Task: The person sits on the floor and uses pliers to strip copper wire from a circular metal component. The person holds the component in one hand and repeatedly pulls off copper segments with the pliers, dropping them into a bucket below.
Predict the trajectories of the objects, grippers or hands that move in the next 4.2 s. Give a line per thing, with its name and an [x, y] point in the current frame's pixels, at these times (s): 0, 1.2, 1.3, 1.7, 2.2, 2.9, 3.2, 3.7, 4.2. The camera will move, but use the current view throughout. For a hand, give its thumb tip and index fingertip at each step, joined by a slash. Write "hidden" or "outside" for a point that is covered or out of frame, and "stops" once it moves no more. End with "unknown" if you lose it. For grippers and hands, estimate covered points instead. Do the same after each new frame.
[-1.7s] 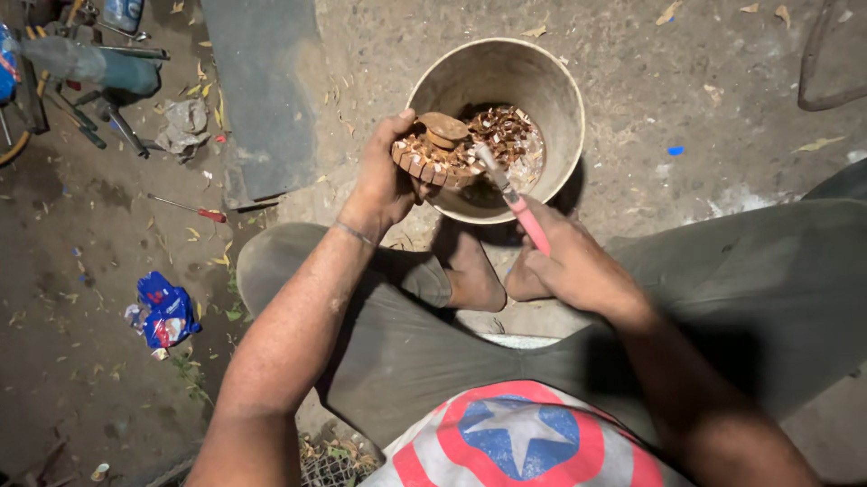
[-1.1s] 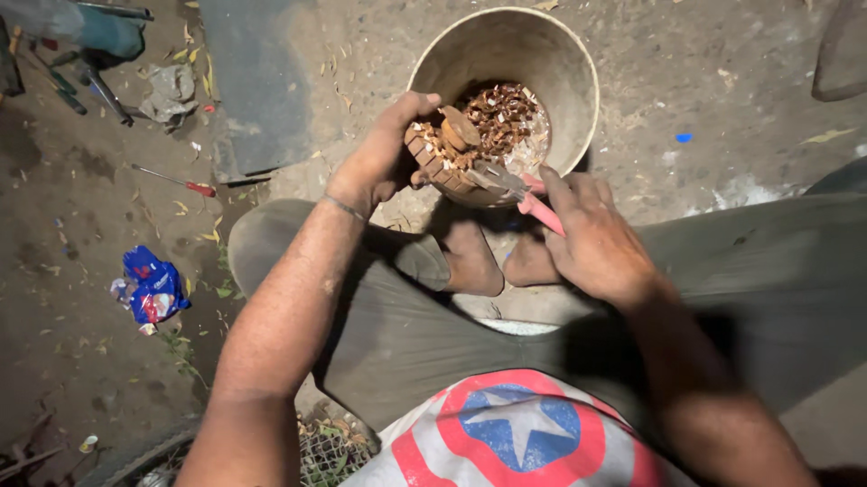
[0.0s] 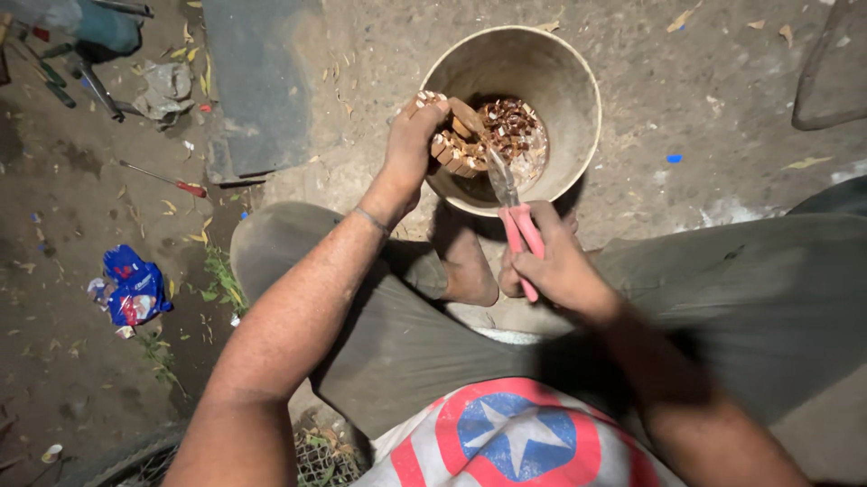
round rusty slotted motor stator: [450, 135] [460, 146] [465, 144] [459, 136] [465, 149] [472, 155] [463, 158] [468, 148] [475, 150]
pink-handled pliers: [513, 216] [497, 248] [503, 242] [501, 226] [513, 225] [544, 200] [523, 221] stops
left hand: [438, 105]/[450, 106] [459, 136]/[477, 106] [465, 125]/[476, 104] [479, 133]/[450, 112] [487, 143]/[456, 108] [455, 93]/[469, 147] [451, 99]/[470, 119] [465, 114]/[467, 131] [476, 129]/[482, 126]
right hand: [512, 251]/[512, 223] [502, 291]/[498, 300] [501, 276]/[501, 295] [496, 274]/[492, 253] [513, 254]/[523, 234] [551, 213]/[578, 208] [522, 261]/[529, 227] [530, 260]/[530, 211] [527, 260]/[533, 211]

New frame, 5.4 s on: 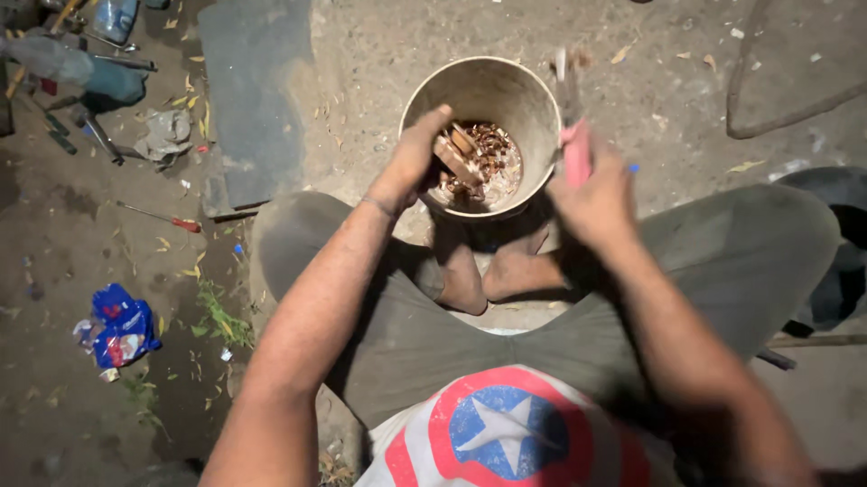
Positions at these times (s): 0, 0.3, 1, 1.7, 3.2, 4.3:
round rusty slotted motor stator: [457, 156] [446, 140] [424, 133] [430, 126] [443, 151] [433, 130]
pink-handled pliers: [574, 135] [514, 202] [493, 215] [514, 185] [502, 195] [499, 190]
left hand: [443, 108]/[461, 124] [417, 103]/[442, 111] [375, 104]/[432, 127] [390, 91]/[426, 105] [441, 95]/[451, 117] [403, 94]/[439, 104]
right hand: [554, 173]/[570, 135] [510, 233]/[499, 222] [496, 244]/[475, 233] [512, 212]/[519, 182] [500, 233]/[504, 208] [497, 226]/[499, 196]

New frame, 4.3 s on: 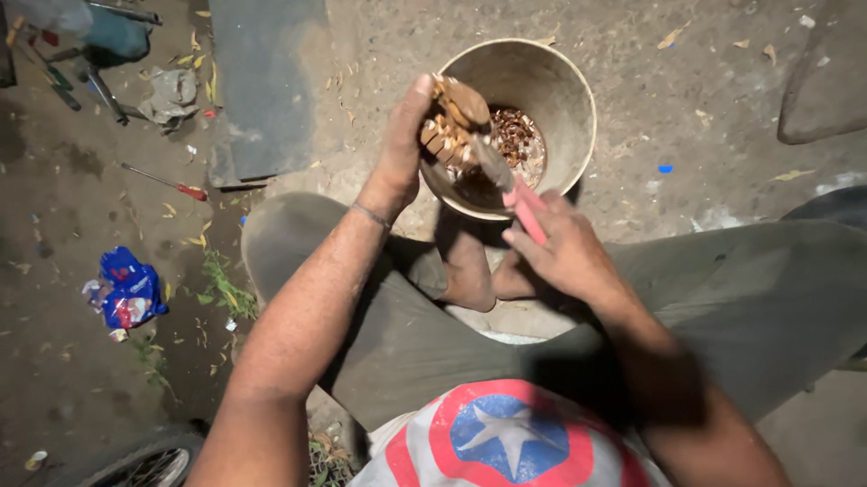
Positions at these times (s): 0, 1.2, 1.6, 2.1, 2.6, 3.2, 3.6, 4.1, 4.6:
round rusty slotted motor stator: [448, 124] [464, 114] [455, 108] [436, 136] [435, 126] [454, 121] [437, 130] [444, 122] [471, 136]
pink-handled pliers: [516, 196] [513, 221] [507, 212] [510, 188] [514, 195] [508, 217] [503, 186] [503, 193] [497, 238]
left hand: [416, 83]/[458, 94] [475, 139]/[461, 84] [469, 136]/[448, 86] [415, 97]/[433, 111] [418, 99]/[429, 98] [438, 124]/[435, 77] [422, 98]/[436, 106] [465, 116]/[424, 86] [443, 120]/[483, 92]
right hand: [511, 236]/[516, 202] [525, 243]/[510, 254] [490, 257]/[503, 263] [513, 219]/[517, 198] [537, 247]/[519, 204] [532, 259]/[509, 254] [505, 225]/[502, 190] [503, 229]/[524, 197] [509, 308]/[499, 304]

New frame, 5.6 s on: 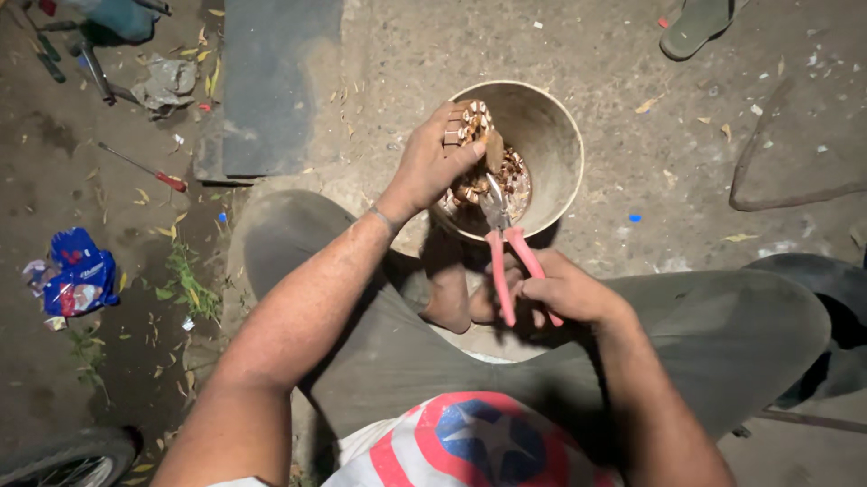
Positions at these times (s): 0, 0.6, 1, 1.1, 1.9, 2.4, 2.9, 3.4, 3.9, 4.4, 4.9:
round rusty slotted motor stator: [469, 153] [460, 138] [482, 178] [483, 176] [471, 141] [480, 188] [509, 173] [475, 150] [456, 142] [451, 135] [455, 144]
pink-handled pliers: [507, 242] [504, 229] [492, 271] [494, 269] [526, 221] [488, 282] [507, 256] [525, 232] [492, 237] [554, 232] [517, 205]
left hand: [480, 147]/[469, 109] [475, 129]/[455, 102] [483, 168]/[497, 153] [490, 170]/[502, 159] [488, 128]/[450, 98] [476, 175]/[503, 155] [472, 150]/[510, 146] [447, 128]/[469, 124] [432, 113]/[459, 122] [410, 102]/[444, 110] [448, 112]/[463, 126]
right hand: [516, 293]/[495, 278] [506, 270]/[513, 245] [514, 314]/[487, 300] [510, 312]/[480, 297] [513, 260]/[521, 224] [504, 380]/[482, 322] [627, 363]/[579, 307] [510, 286]/[493, 265] [491, 293]/[449, 251] [543, 250]/[563, 221] [517, 246]/[526, 213]

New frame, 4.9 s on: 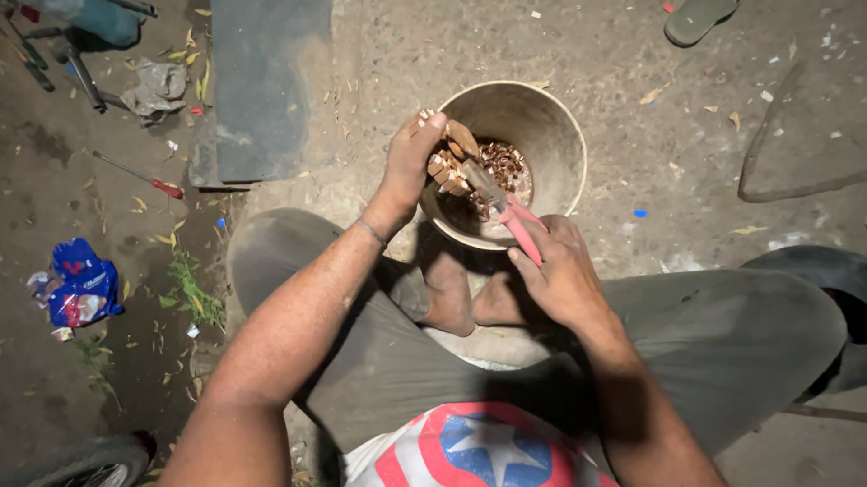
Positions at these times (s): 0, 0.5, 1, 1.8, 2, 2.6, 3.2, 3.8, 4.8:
round rusty slotted motor stator: [446, 152] [454, 169] [453, 176] [460, 167] [452, 164] [448, 158] [439, 144] [466, 168] [460, 158]
pink-handled pliers: [512, 212] [507, 223] [507, 239] [508, 237] [507, 232] [511, 216] [474, 260] [489, 250] [476, 245]
left hand: [437, 118]/[454, 132] [461, 130]/[462, 154] [421, 93]/[426, 138] [454, 109]/[481, 125] [448, 108]/[463, 126] [437, 107]/[437, 137] [426, 94]/[412, 124] [478, 149]/[447, 148] [412, 110]/[447, 123]
right hand: [513, 255]/[522, 220] [505, 264]/[517, 233] [504, 280]/[505, 281] [488, 294]/[482, 293] [488, 274]/[487, 275] [501, 253]/[506, 227] [496, 320]/[466, 285] [505, 297]/[482, 300] [472, 284]/[461, 292]

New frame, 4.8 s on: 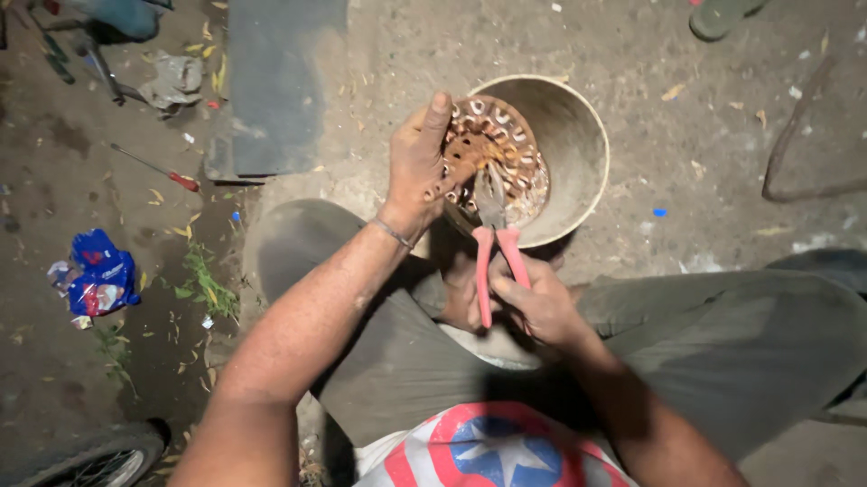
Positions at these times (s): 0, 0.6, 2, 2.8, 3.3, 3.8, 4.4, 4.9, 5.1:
round rusty slotted motor stator: [484, 152] [488, 151] [489, 151] [488, 153] [460, 137] [474, 149] [522, 191] [523, 193] [521, 198]
pink-handled pliers: [497, 239] [514, 224] [505, 237] [504, 218] [558, 203] [511, 230] [587, 200] [589, 202] [587, 208]
left hand: [437, 101]/[470, 116] [461, 107]/[456, 133] [440, 103]/[475, 112] [447, 105]/[459, 134] [409, 91]/[447, 100] [423, 101]/[455, 119] [494, 138]/[512, 159] [500, 188]/[516, 157] [522, 204]/[519, 165]
right hand: [494, 279]/[482, 287] [500, 264]/[502, 231] [525, 271]/[518, 292] [492, 252]/[506, 240] [546, 228]/[525, 236] [510, 271]/[489, 250] [557, 224]/[547, 200] [553, 220]/[550, 204] [546, 222]/[539, 215]

